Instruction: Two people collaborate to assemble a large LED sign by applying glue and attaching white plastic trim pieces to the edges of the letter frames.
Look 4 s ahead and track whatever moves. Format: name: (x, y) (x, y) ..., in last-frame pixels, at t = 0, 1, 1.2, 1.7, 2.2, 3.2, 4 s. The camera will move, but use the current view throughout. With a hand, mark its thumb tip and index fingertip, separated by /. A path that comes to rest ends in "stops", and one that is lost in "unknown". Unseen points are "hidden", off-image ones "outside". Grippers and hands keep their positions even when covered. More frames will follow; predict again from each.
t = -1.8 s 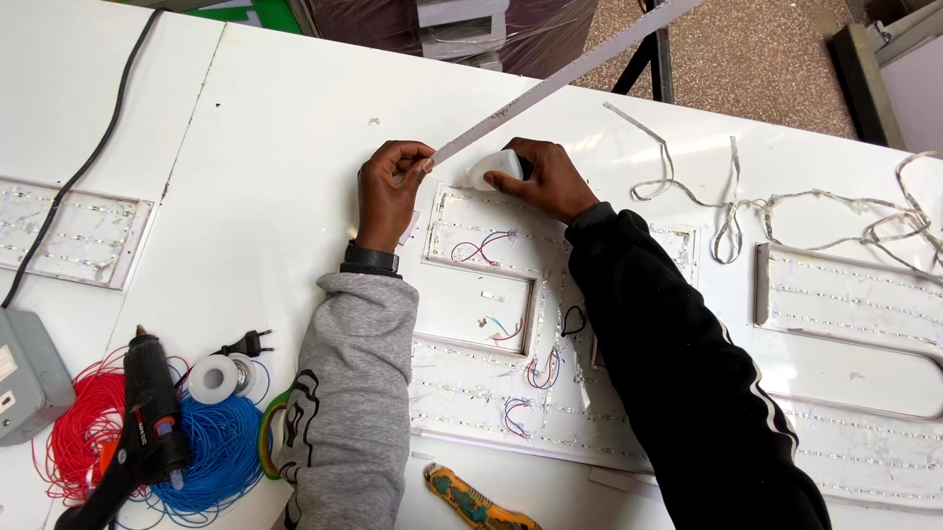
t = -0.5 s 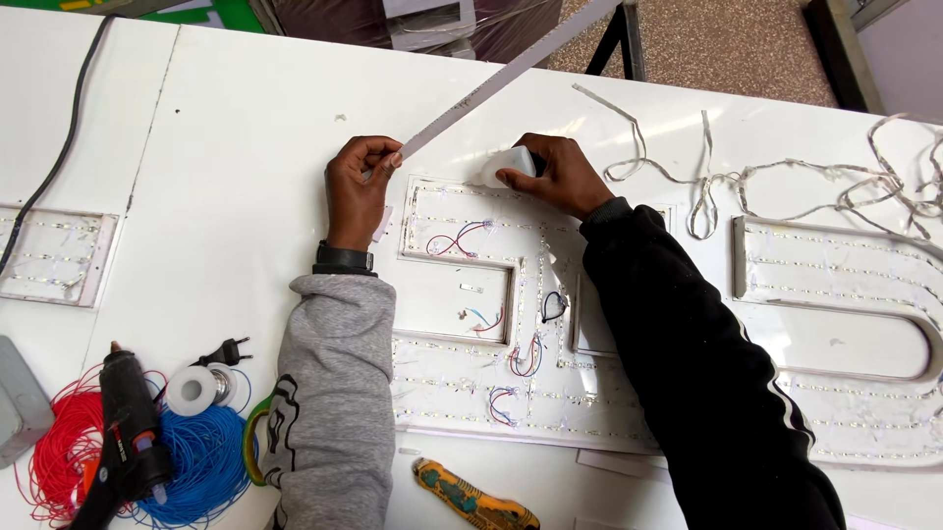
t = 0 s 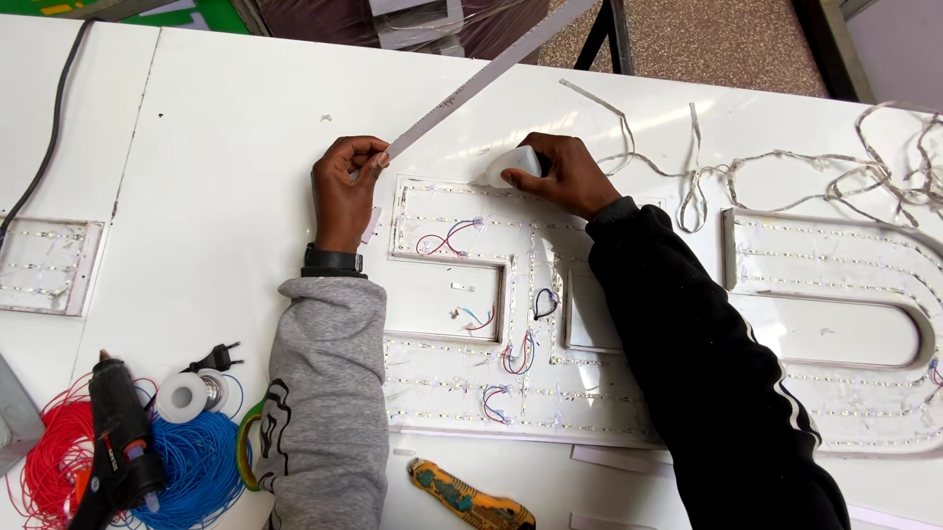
long white plastic trim strip: (501, 65) (499, 63) (497, 65) (494, 68) (490, 70) (488, 71) (484, 76)
small white glue bottle: (514, 166) (553, 172) (560, 173) (581, 177) (599, 180) (631, 183) (660, 188)
right hand: (508, 176)/(515, 164) (543, 181)/(550, 167) (551, 181)/(558, 167) (573, 184)/(581, 171) (591, 188)/(599, 175) (629, 192)/(636, 178) (653, 198)/(661, 183)

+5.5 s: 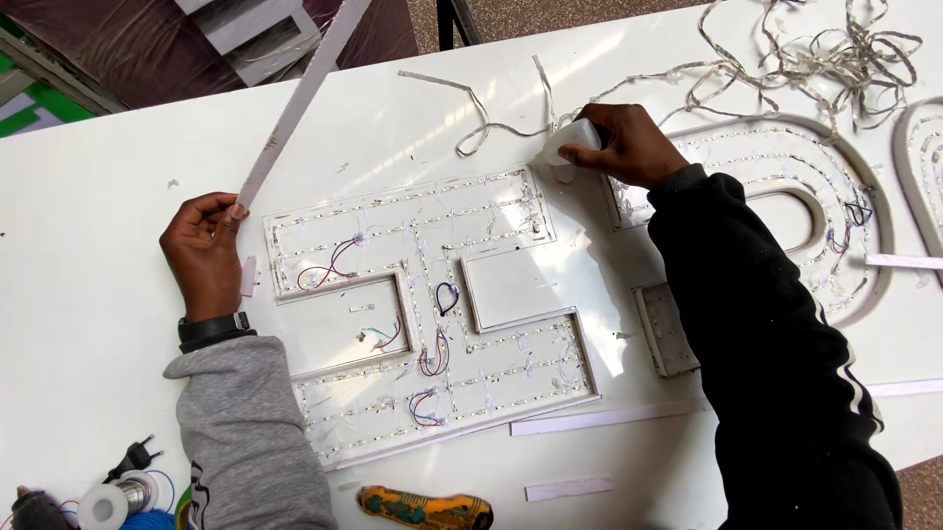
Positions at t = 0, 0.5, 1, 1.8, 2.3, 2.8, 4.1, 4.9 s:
small white glue bottle: (570, 144) (567, 147) (536, 150) (509, 154) (482, 157) (453, 161) (382, 171) (331, 183)
right hand: (562, 152)/(595, 148) (559, 156)/(587, 151) (528, 160)/(553, 156) (506, 164)/(512, 147) (483, 166)/(488, 149) (454, 173)/(459, 155) (388, 181)/(390, 164) (336, 195)/(337, 176)

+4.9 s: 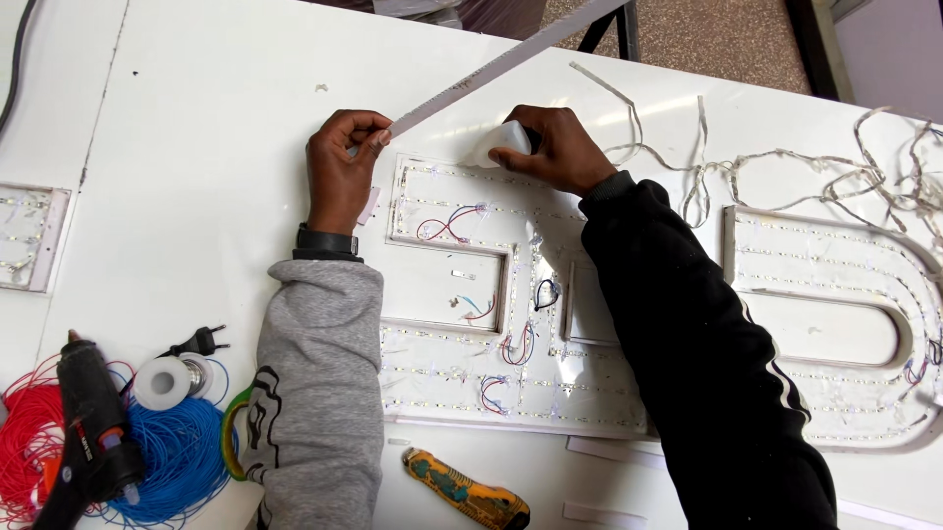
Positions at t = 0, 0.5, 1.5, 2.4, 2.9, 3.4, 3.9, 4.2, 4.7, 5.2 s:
long white plastic trim strip: (505, 62) (508, 60) (543, 68) (539, 143) (545, 161) (557, 165) (552, 163) (547, 161) stops
small white glue bottle: (502, 144) (468, 139) (604, 218) (644, 509) stops
left hand: (386, 131)/(388, 126) (385, 128)/(388, 124) (387, 135)/(391, 130) (403, 143)/(407, 134) (406, 141)/(410, 139) (408, 139)/(413, 135) (410, 130)/(419, 123) (412, 127)/(418, 118) (414, 128)/(420, 120) (411, 134)/(417, 126)
right hand: (494, 156)/(500, 139) (460, 149)/(467, 133) (593, 243)/(606, 214) (645, 524)/(647, 477) (712, 212)/(727, 173) (694, 198)/(701, 184) (695, 190)/(693, 180) (681, 188)/(687, 179) (675, 193)/(678, 183) (674, 192)/(677, 185)

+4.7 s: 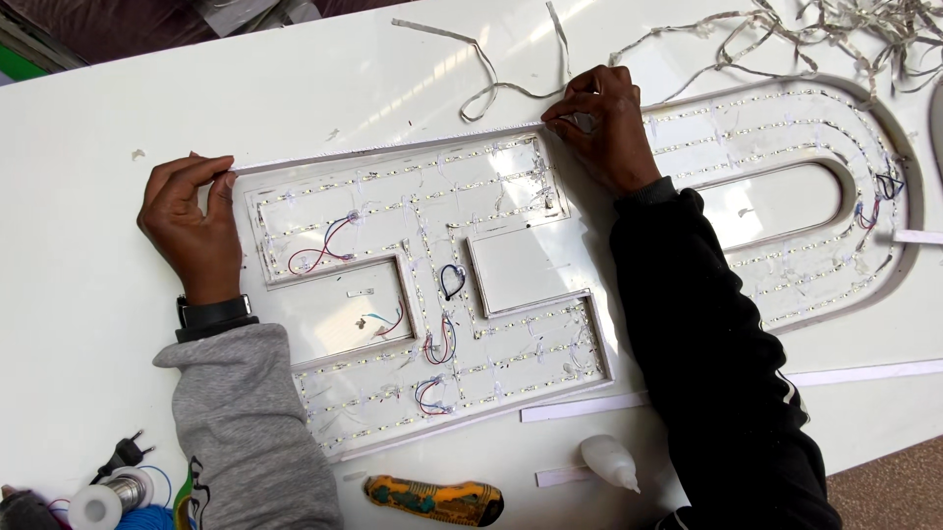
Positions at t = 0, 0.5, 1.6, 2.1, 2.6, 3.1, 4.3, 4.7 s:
left hand: (229, 169)/(227, 159) (233, 175)/(231, 165) (241, 190)/(245, 188) (241, 191)/(248, 189) (238, 193)/(255, 184) stops

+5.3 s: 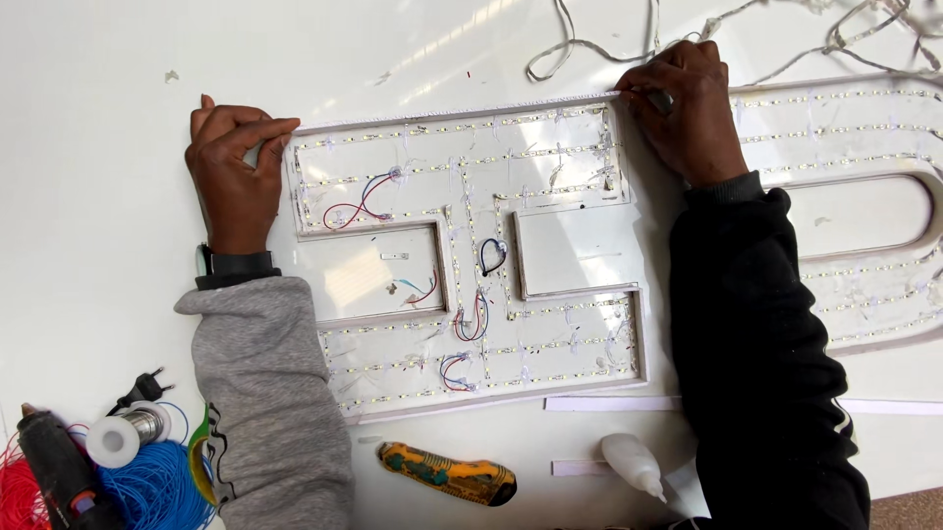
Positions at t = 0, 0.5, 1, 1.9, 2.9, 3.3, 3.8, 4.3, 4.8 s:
left hand: (286, 128)/(294, 121) (283, 128)/(300, 123) (310, 166)/(371, 112) (309, 167)/(371, 120) (311, 166)/(366, 125) (312, 166)/(366, 122) (316, 162)/(367, 122) (386, 171)/(399, 113) (375, 170)/(399, 116)
right hand: (627, 98)/(619, 83) (625, 97)/(617, 85) (629, 101)/(618, 88) (631, 100)/(620, 87) (469, 108)/(470, 110) stops

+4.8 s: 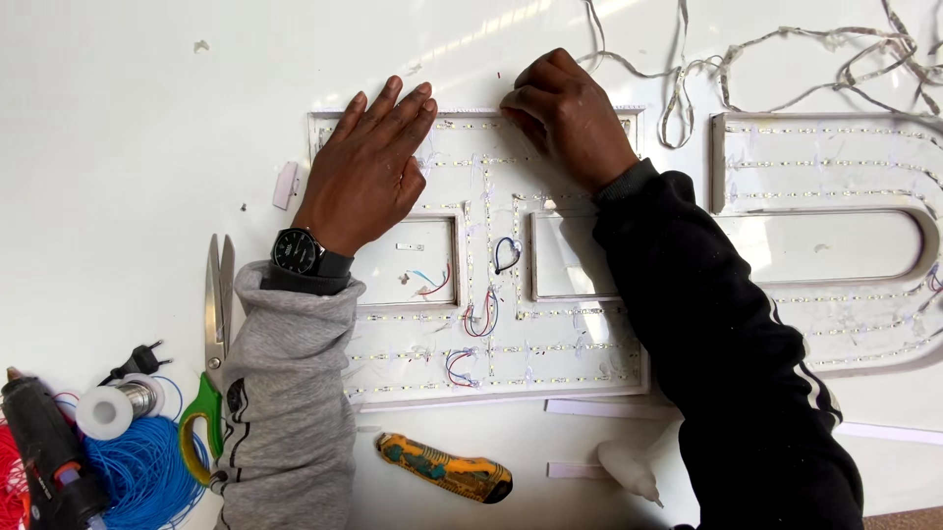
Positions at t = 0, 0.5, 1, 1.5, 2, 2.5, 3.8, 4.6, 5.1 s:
long white plastic trim strip: (476, 115) (472, 114) (478, 116) (476, 114) (477, 116) (480, 116) (486, 115) (482, 116) (498, 119)
left hand: (404, 156)/(434, 104) (404, 156)/(434, 103) (407, 158)/(437, 105) (405, 158)/(438, 104) (407, 161)/(440, 107) (406, 160)/(440, 106) (408, 161)/(443, 105) (409, 159)/(442, 105) (464, 122)/(484, 99)
right hand: (502, 108)/(507, 107) (594, 110)/(583, 104) (590, 108)/(584, 105) (628, 111)/(622, 102) (627, 108)/(620, 102) (647, 109)/(640, 99) (644, 106)/(642, 103) (626, 109)/(625, 106) (635, 110)/(634, 112)

